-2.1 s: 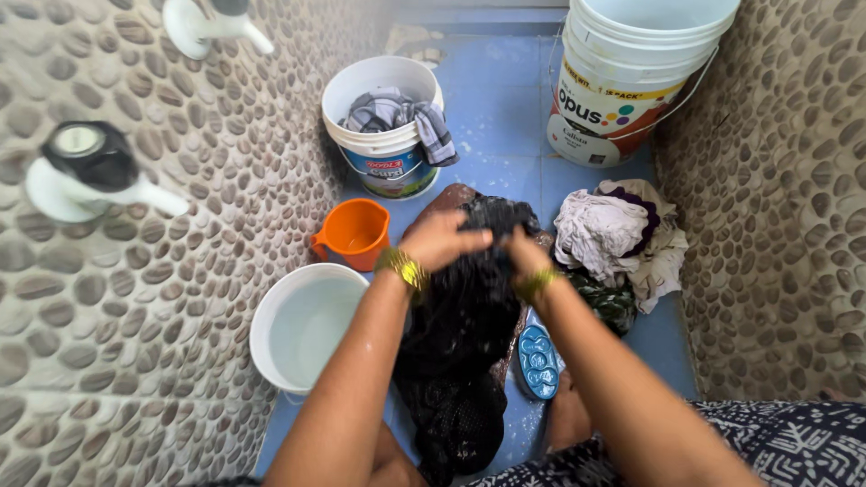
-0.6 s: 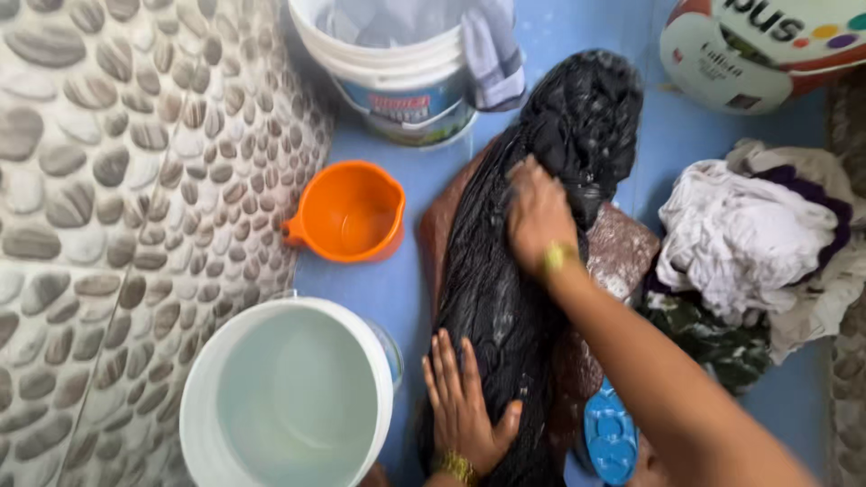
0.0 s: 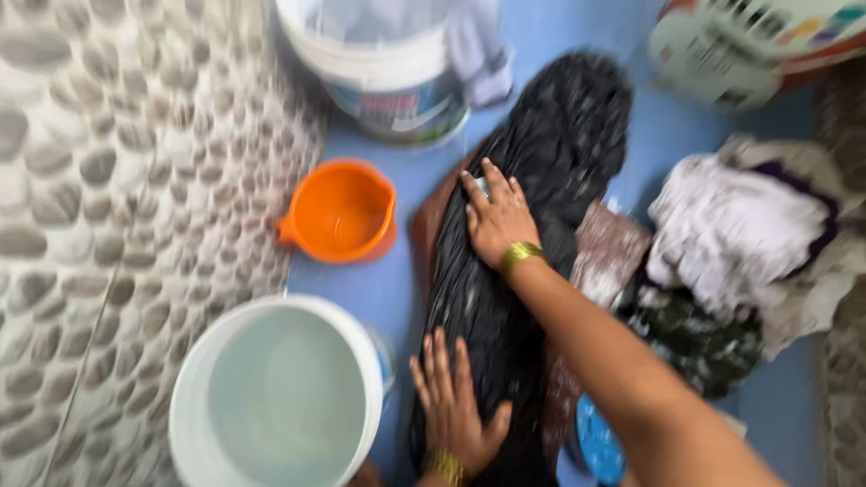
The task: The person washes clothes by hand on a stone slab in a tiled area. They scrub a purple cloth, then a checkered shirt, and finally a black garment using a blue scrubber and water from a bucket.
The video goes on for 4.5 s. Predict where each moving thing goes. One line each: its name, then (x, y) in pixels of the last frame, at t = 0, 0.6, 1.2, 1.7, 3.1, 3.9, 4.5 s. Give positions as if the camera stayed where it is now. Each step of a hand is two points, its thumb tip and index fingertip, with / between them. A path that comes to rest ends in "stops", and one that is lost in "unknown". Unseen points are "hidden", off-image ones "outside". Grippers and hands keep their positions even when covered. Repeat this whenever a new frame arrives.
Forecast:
black garment: (514, 264) (509, 256) (511, 246) (517, 250) (536, 327) (564, 376) (585, 333)
blue soap bar: (480, 187) (496, 198) (513, 210) (500, 203) (592, 308) (660, 283) (719, 262)
left hand: (512, 401)/(456, 339) (522, 393)/(462, 332) (517, 391)/(453, 331) (511, 378)/(456, 324) (493, 369)/(479, 301) (499, 302)/(476, 241) (431, 307)/(405, 292)
right hand: (474, 210)/(470, 177) (536, 192)/(544, 159) (512, 259)/(500, 220) (477, 239)/(482, 197) (540, 306)/(544, 300) (534, 287)/(511, 263) (776, 175)/(781, 153)

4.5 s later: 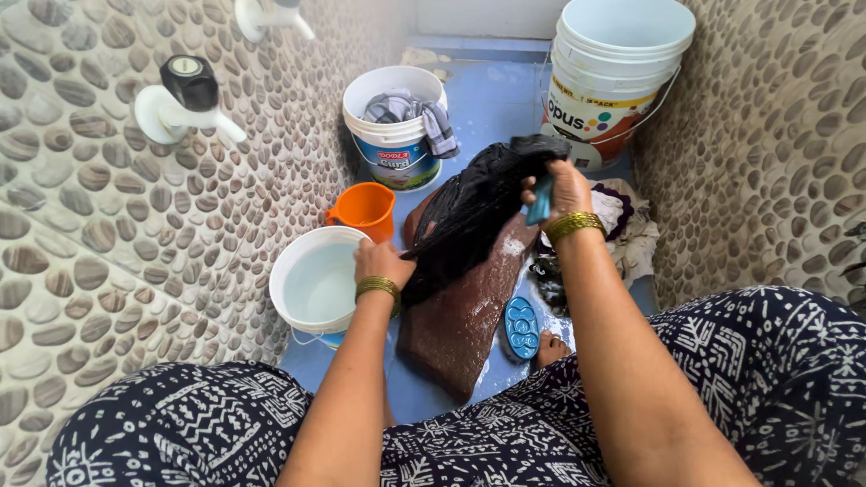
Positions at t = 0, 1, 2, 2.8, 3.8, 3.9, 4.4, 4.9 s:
black garment: (474, 210) (469, 93) (460, 216) (456, 210) (456, 210) (456, 210) (458, 205) (459, 197)
orange plastic mug: (364, 211) (364, 211) (364, 211) (414, 204) (322, 284) (309, 299) (308, 263) (408, 211)
blue soap bar: (540, 200) (635, 49) hidden (456, 238) (452, 243) (452, 246) hidden hidden
left hand: (412, 258)/(397, 254) (403, 66)/(416, 38) (481, 353)/(468, 350) (396, 230)/(384, 209) (303, 254)/(298, 261) (322, 268)/(316, 276) (278, 245)/(288, 239) (381, 221)/(383, 209)
right hand: (544, 156)/(546, 150) (637, 7)/(623, 11) (446, 250)/(448, 231) (461, 232)/(455, 225) (455, 258)/(457, 243) (452, 262)/(457, 243) (436, 289)/(417, 275) (442, 261)/(436, 244)

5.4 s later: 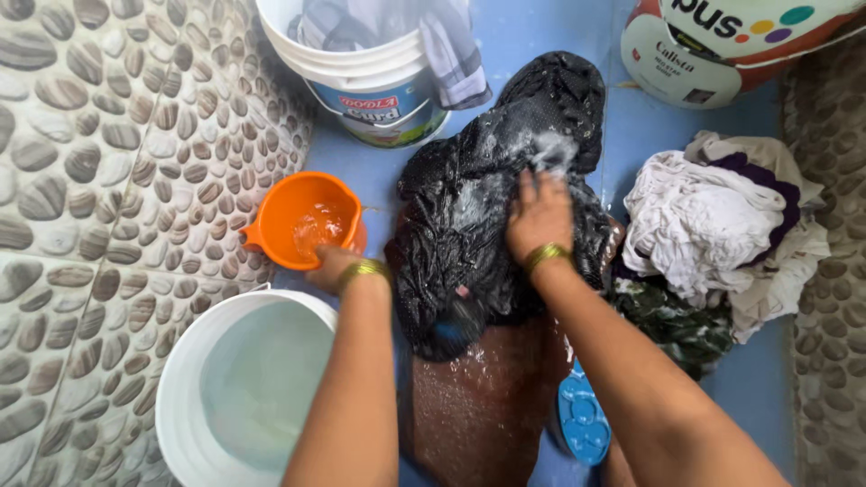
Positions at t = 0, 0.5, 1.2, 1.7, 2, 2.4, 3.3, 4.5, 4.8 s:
black garment: (494, 210) (496, 213) (493, 238) (487, 237) (489, 238) (493, 253) (485, 249) (477, 254) (481, 220)
blue soap bar: hidden hidden hidden (491, 222) (570, 250) (698, 296) stops
blue oval scrub brush: (583, 417) (583, 417) (583, 417) (583, 417) (583, 417) (583, 417) (508, 269) (519, 211) (494, 373)
left hand: (321, 240)/(316, 241) (504, 376)/(504, 357) (519, 453)/(515, 435) (519, 435)/(550, 397) (518, 424)/(544, 388) (519, 425)/(543, 390) (540, 432)/(539, 424) (471, 258)/(415, 234) (480, 290)/(420, 249)
right hand: (506, 218)/(510, 184) (512, 240)/(514, 210) (456, 290)/(432, 270) (508, 266)/(486, 237) (519, 312)/(492, 283) (627, 352)/(617, 302) (506, 292)/(511, 254) (515, 242)/(529, 205) (495, 348)/(492, 294)

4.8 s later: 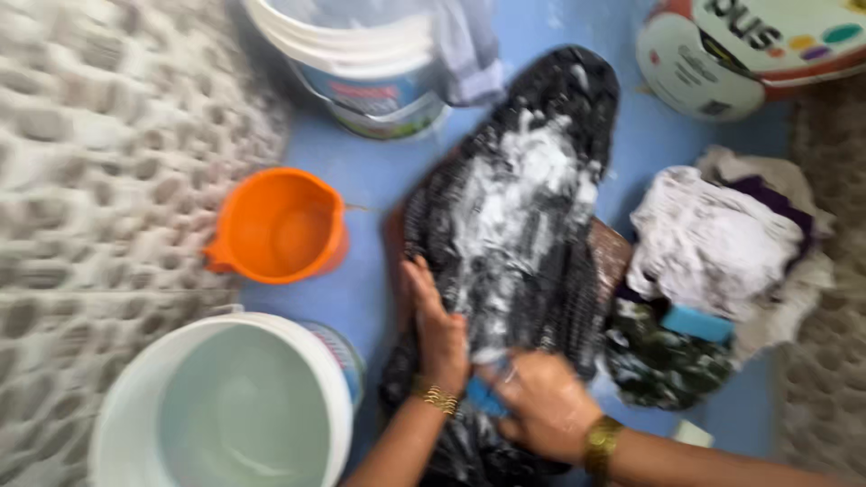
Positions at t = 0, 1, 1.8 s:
black garment: (507, 257) (511, 288) (507, 302)
blue oval scrub brush: (487, 394) (459, 403) (504, 152)
left hand: (478, 308)/(412, 256) outside (509, 412)/(496, 367)
right hand: (489, 366)/(486, 307) (469, 386)/(473, 329) (489, 196)/(524, 155)

